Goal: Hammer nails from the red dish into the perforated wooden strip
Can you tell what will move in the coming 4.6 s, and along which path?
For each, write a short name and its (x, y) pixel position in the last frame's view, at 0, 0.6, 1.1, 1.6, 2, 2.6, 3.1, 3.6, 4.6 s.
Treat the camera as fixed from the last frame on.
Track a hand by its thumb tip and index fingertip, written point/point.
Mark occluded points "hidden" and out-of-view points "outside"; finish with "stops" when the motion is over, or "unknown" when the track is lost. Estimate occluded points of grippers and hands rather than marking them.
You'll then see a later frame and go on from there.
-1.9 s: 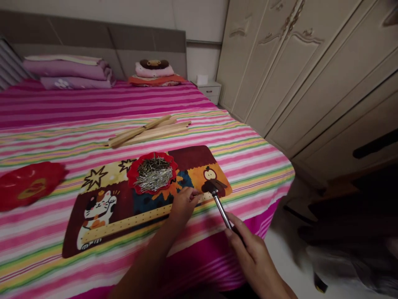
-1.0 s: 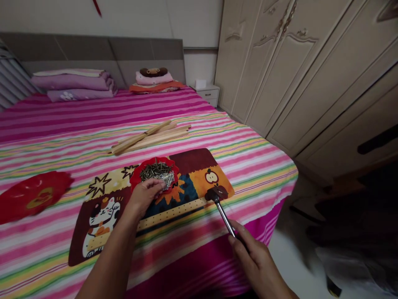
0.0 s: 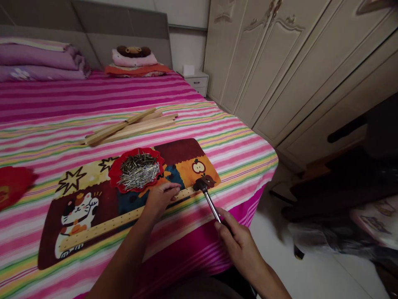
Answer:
claw hammer with metal shaft: (213, 208) (211, 208) (201, 203) (205, 205) (205, 207) (204, 207) (208, 208) (209, 209) (196, 208)
small metal nail: hidden hidden hidden hidden hidden (132, 176) (154, 185) (165, 184) (176, 194)
left hand: (180, 188)/(180, 187) (181, 188)/(182, 186) (181, 189)/(183, 191) (174, 190)/(177, 187) (138, 178)/(140, 181) (135, 174)/(133, 177) (156, 194)/(154, 196) (164, 193)/(164, 195) (176, 194)/(176, 195)
right hand: (218, 222)/(211, 210) (217, 223)/(210, 211) (205, 217)/(198, 203) (211, 223)/(205, 207) (211, 225)/(206, 209) (210, 225)/(204, 209) (213, 225)/(206, 211) (215, 225)/(209, 211) (202, 224)/(195, 209)

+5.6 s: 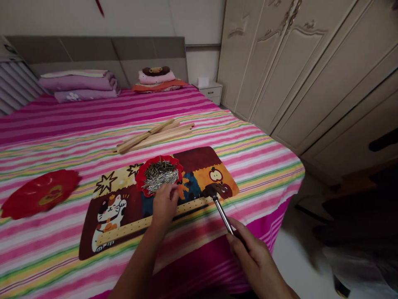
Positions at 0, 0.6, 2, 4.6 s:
claw hammer with metal shaft: (223, 215) (222, 216) (224, 219) (217, 222)
left hand: (176, 191)/(180, 189) (166, 183)/(168, 186) (190, 197)/(188, 196) (155, 176)/(154, 179)
right hand: (229, 234)/(222, 217) (229, 235)/(221, 218) (231, 237)/(223, 221) (223, 240)/(215, 221)

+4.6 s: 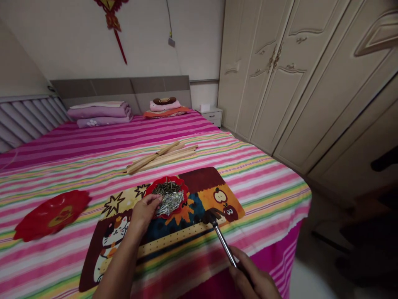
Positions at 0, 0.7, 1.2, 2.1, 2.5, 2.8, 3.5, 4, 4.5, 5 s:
claw hammer with metal shaft: (224, 244) (226, 244) (208, 242) (219, 249) (220, 249) (220, 250) (219, 251) (212, 253) (197, 249) (216, 247)
small metal nail: (160, 197) (188, 223) (189, 227) hidden hidden hidden hidden hidden hidden hidden
small metal nail: hidden hidden hidden hidden (163, 201) (161, 202) (182, 226) (182, 230) (180, 231) hidden
left hand: (164, 196)/(162, 200) (189, 225)/(188, 226) (188, 228)/(189, 230) (165, 205)/(168, 206) (163, 201)/(163, 202) (168, 204)/(163, 199) (184, 227)/(182, 228) (181, 231)/(182, 233) (181, 232)/(181, 237) (164, 206)/(166, 207)
right hand: (231, 264)/(222, 244) (233, 264)/(224, 246) (213, 259)/(205, 246) (228, 270)/(219, 252) (228, 269)/(219, 253) (228, 270)/(219, 254) (227, 271)/(218, 253) (218, 271)/(210, 256) (203, 267)/(196, 250) (224, 268)/(217, 250)

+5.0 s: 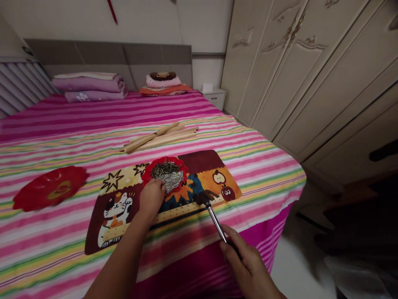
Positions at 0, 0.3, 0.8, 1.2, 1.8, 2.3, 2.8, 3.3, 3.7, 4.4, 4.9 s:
claw hammer with metal shaft: (215, 222) (216, 223) (215, 224) (215, 225) (213, 228) (207, 226) (192, 223) (212, 222) (214, 223) (210, 227) (196, 228)
small metal nail: hidden hidden (161, 177) (168, 199) (174, 205) (176, 207) (175, 209) hidden hidden hidden hidden
small metal nail: hidden hidden hidden hidden hidden hidden hidden hidden (164, 181) (168, 206) (169, 210)
left hand: (163, 184)/(165, 185) (164, 183)/(166, 185) (162, 176)/(161, 177) (171, 203)/(170, 198) (176, 205)/(175, 203) (176, 207)/(178, 208) (175, 209)/(176, 213) (168, 185)/(168, 188) (165, 182)/(165, 184) (169, 207)/(167, 207) (169, 211)/(170, 211)
right hand: (223, 240)/(216, 224) (224, 241)/(216, 226) (223, 242)/(215, 227) (222, 242)/(214, 227) (219, 246)/(212, 229) (213, 244)/(205, 228) (198, 237)/(191, 223) (219, 240)/(212, 225) (219, 240)/(212, 224) (215, 244)/(208, 228) (202, 246)/(194, 231)

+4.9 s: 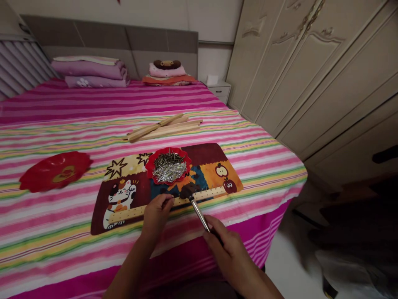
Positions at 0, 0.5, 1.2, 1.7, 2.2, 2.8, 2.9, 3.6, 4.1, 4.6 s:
claw hammer with metal shaft: (200, 215) (192, 211) (212, 212) (209, 216) (208, 217) (207, 219) (206, 219) (176, 210) (206, 208) (211, 211)
small metal nail: hidden hidden hidden (157, 179) (160, 188) (165, 199) (165, 199) (166, 200) hidden hidden
left hand: (173, 199)/(173, 199) (172, 200)/(173, 201) (162, 173)/(163, 178) (160, 180)/(158, 178) unknown
right hand: (206, 232)/(198, 218) (198, 226)/(191, 213) (219, 230)/(212, 216) (216, 233)/(210, 219) (214, 235)/(207, 220) (212, 235)/(205, 222) (212, 236)/(204, 223) (183, 224)/(174, 215) (212, 226)/(206, 212) (217, 227)/(210, 215)

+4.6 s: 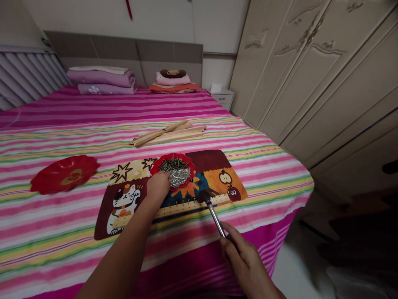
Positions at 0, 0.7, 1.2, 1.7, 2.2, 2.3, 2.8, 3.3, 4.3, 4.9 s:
claw hammer with metal shaft: (216, 219) (211, 224) (209, 227) (204, 228) (188, 226) (181, 226) (184, 222) (213, 223) (205, 230) (198, 230)
small metal nail: hidden (160, 189) (160, 205) (161, 207) (162, 208) (162, 210) (163, 209) hidden hidden hidden
left hand: (169, 179)/(171, 181) (162, 189)/(160, 189) (162, 206)/(160, 206) (161, 207)/(161, 206) (161, 210)/(162, 209) (161, 211)/(163, 209) (161, 210)/(162, 208) (167, 180)/(169, 182) (150, 208)/(150, 209) (155, 212)/(155, 212)
right hand: (223, 236)/(215, 223) (218, 242)/(210, 228) (216, 244)/(209, 230) (211, 247)/(204, 232) (194, 244)/(187, 229) (187, 241)/(180, 228) (191, 240)/(184, 226) (220, 242)/(214, 225) (213, 249)/(207, 232) (205, 251)/(197, 234)

